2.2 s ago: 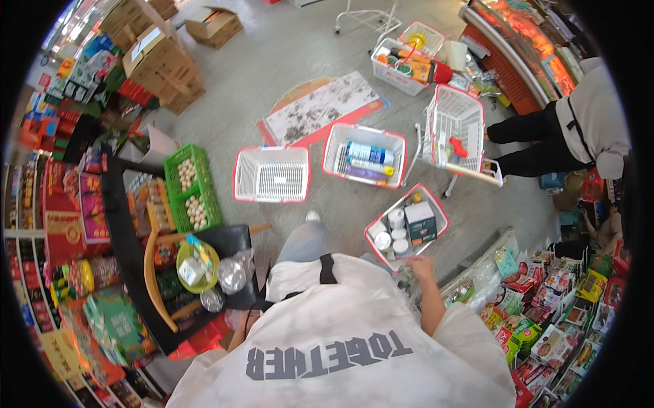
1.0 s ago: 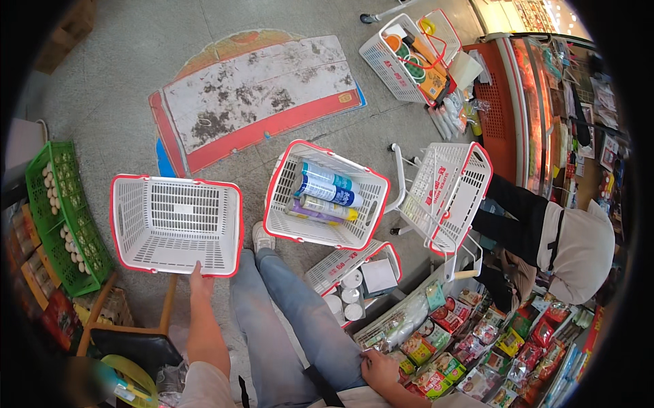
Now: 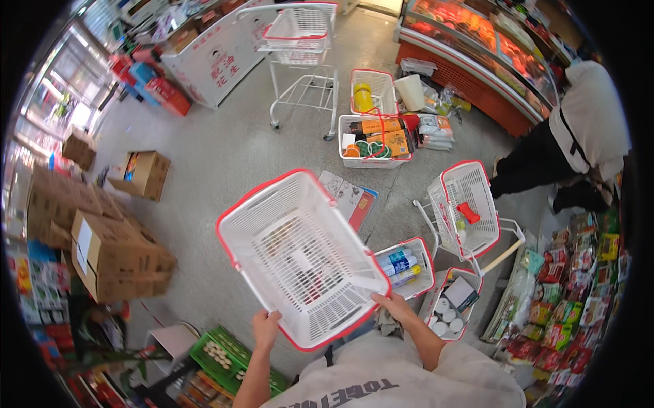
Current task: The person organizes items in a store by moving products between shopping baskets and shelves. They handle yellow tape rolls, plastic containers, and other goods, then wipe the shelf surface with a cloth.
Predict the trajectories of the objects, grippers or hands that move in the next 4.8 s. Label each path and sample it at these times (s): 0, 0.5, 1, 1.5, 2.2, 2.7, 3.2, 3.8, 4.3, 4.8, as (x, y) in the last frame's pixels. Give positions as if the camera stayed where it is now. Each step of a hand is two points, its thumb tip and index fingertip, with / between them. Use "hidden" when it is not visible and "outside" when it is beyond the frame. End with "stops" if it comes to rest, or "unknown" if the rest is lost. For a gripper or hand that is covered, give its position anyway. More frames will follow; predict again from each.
white shopping basket with red rim: (301, 260) (386, 173) (429, 59) (290, 18) (329, 1) stops
white metal shopping cart: (299, 66) (299, 66) (299, 66) (299, 66) (302, 82) (293, 72) (294, 55) (314, 43) stops
gray cleaning cloth: (388, 321) (397, 275) (402, 103) (304, 31) (327, 39) (369, 154) (370, 153) (325, 105) (343, 121) (343, 122)
left hand: (277, 311)/(278, 309) (322, 187)/(323, 177) (289, 54)/(296, 44) (287, 6)/outside (289, 26)/(285, 20) (268, 6)/(262, 11) outside (304, 27)/(311, 20) (354, 90)/(355, 88) (359, 96)/(358, 95)
right hand: (375, 292)/(377, 293) (410, 246)/(409, 240) (417, 75)/(414, 78) (320, 16)/(319, 20) (329, 23)/(328, 30) (379, 141)/(376, 144) (382, 143)/(381, 146) (341, 108)/(341, 109) (356, 122)/(356, 128) (360, 127)/(359, 134)

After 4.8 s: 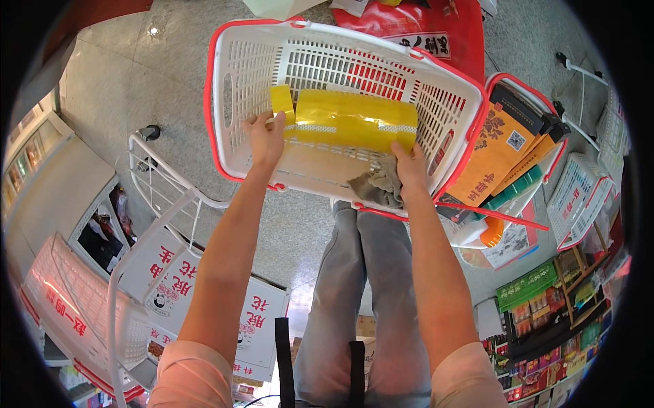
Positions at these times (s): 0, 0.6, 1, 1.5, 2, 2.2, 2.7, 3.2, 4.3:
gray cleaning cloth: (376, 184) (373, 178) (374, 170) (381, 209) outside outside outside outside hidden
tall stack of yellow tape rolls: (345, 119) (342, 120) (346, 119) (342, 145) outside outside outside outside hidden
left hand: (282, 117)/(271, 111) (271, 111)/(279, 111) (290, 99)/(297, 103) (271, 118)/(276, 114) outside/(299, 387) outside outside unknown
right hand: (395, 144)/(402, 140) (394, 133)/(398, 133) (399, 125)/(395, 132) (410, 162)/(394, 158) (454, 404)/(435, 395) outside outside outside/(518, 407) unknown

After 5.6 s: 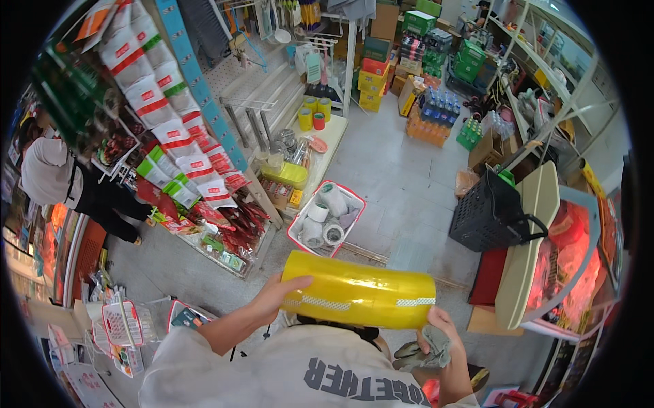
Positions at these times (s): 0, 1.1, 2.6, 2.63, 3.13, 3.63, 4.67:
gray cleaning cloth: (424, 350) (458, 120) (357, 103) (357, 104) (347, 117) (348, 119) (347, 112)
tall stack of yellow tape rolls: (358, 292) (410, 96) (336, 109) (337, 109) (332, 105) (331, 105) (331, 118)
left hand: (309, 278)/(315, 275) (376, 120)/(375, 128) (324, 136)/(328, 135) (325, 136)/(329, 136) (320, 131)/(314, 131) (322, 131)/(308, 132) (324, 132)/(319, 132)
right hand: (432, 307)/(418, 314) (439, 106)/(437, 118) (343, 101)/(345, 100) (343, 101)/(345, 101) (334, 112)/(335, 110) (334, 115)/(334, 111) (338, 107)/(335, 104)

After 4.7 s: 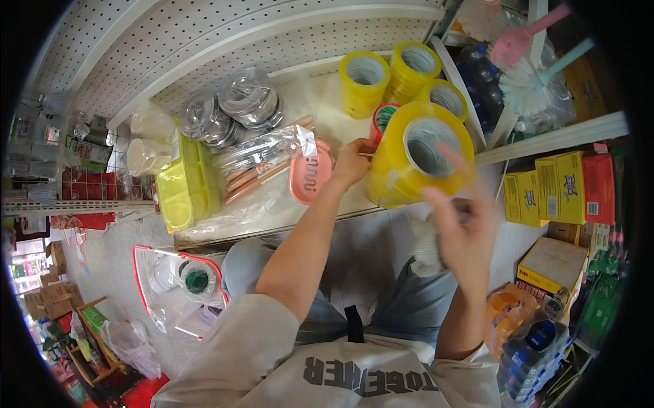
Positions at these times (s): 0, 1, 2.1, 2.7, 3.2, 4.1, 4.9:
gray cleaning cloth: (429, 245) (360, 230) (418, 165) (442, 208) (434, 214) (434, 213) (393, 242)
tall stack of yellow tape rolls: (417, 156) (353, 143) (349, 142) (347, 142) (347, 142) (347, 142) (370, 147)
short stack of yellow tape rolls: (364, 83) (364, 83) (364, 83) (364, 83) (364, 82) (384, 115) hidden
red tape roll with green core: (383, 120) (383, 120) (387, 124) (431, 165) (432, 167) (434, 167) (443, 165)
left hand: (377, 157)/(373, 143) (329, 187)/(335, 165) (316, 183)/(317, 167) (307, 98)/(312, 98) (341, 54)/(361, 68) (345, 92)/(356, 98) (331, 176)/(332, 148)
right hand: (440, 189)/(451, 164) (359, 205)/(384, 176) (397, 141)/(396, 143) (438, 186)/(437, 185) (435, 189)/(434, 181) (438, 186)/(436, 183) (380, 214)/(387, 200)

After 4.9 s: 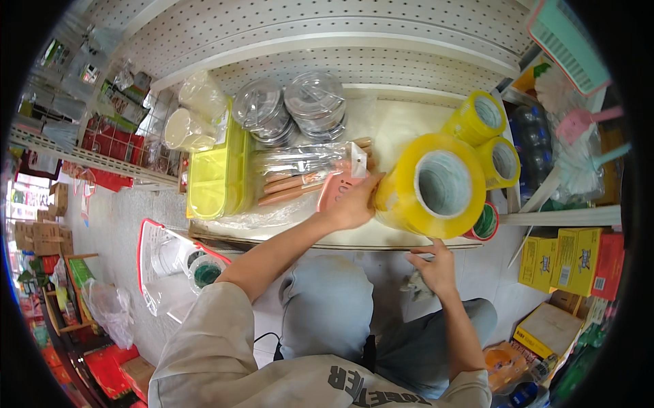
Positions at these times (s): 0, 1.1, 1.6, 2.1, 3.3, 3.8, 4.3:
gray cleaning cloth: (419, 283) (390, 236) (452, 227) (457, 226) (446, 254) (445, 248) (409, 248)
tall stack of yellow tape rolls: (429, 188) (408, 146) (409, 146) (410, 146) (431, 111) (430, 97) (431, 94)
short stack of yellow tape rolls: hidden (456, 168) (456, 167) (450, 171) (451, 195) (457, 195) (448, 193)
left hand: (376, 205)/(382, 176) (376, 201)/(365, 168) (380, 210)/(363, 171) (388, 208)/(373, 175) (405, 154)/(380, 129) (405, 145)/(386, 120) (408, 139)/(396, 115)
right hand: (413, 253)/(422, 241) (383, 206)/(410, 192) (446, 195)/(452, 178) (455, 196)/(455, 192) (450, 223)/(450, 218) (452, 222)/(464, 210) (418, 212)/(441, 213)

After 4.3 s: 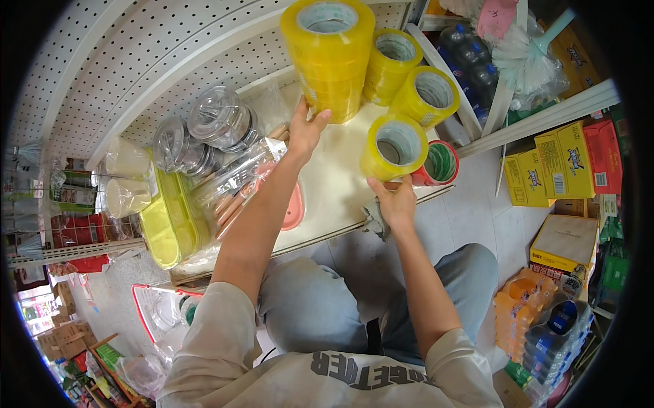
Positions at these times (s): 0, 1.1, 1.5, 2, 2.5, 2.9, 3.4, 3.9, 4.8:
gray cleaning cloth: (376, 219) (392, 219) (438, 209) (419, 196) (439, 187) (379, 231) (323, 215) (326, 245) (323, 291)
short stack of yellow tape rolls: (393, 149) (372, 118) stops
red tape roll with green core: (436, 163) (436, 163) (435, 165) (404, 154) (410, 150) (405, 154) stops
wrapped stack of white tape rolls: (163, 308) (163, 308) (163, 308) (163, 308) (163, 308) (163, 308) (163, 308) (163, 308) (157, 370)
left hand: (329, 112)/(312, 93) (352, 166)/(339, 135) (358, 171)/(340, 140) (359, 169)/(345, 137) (354, 216)/(353, 196) (301, 271)/(300, 257) (251, 361)/(246, 354) (220, 334)/(230, 332) (164, 365)/(162, 370)
right hand: (369, 181)/(398, 171) (389, 176)/(400, 167) (438, 163)/(438, 167) (420, 148)/(421, 156) (424, 140)/(434, 147) (356, 189)/(369, 189) (298, 183)/(303, 184) (295, 219)/(301, 222) (299, 283)/(306, 270)

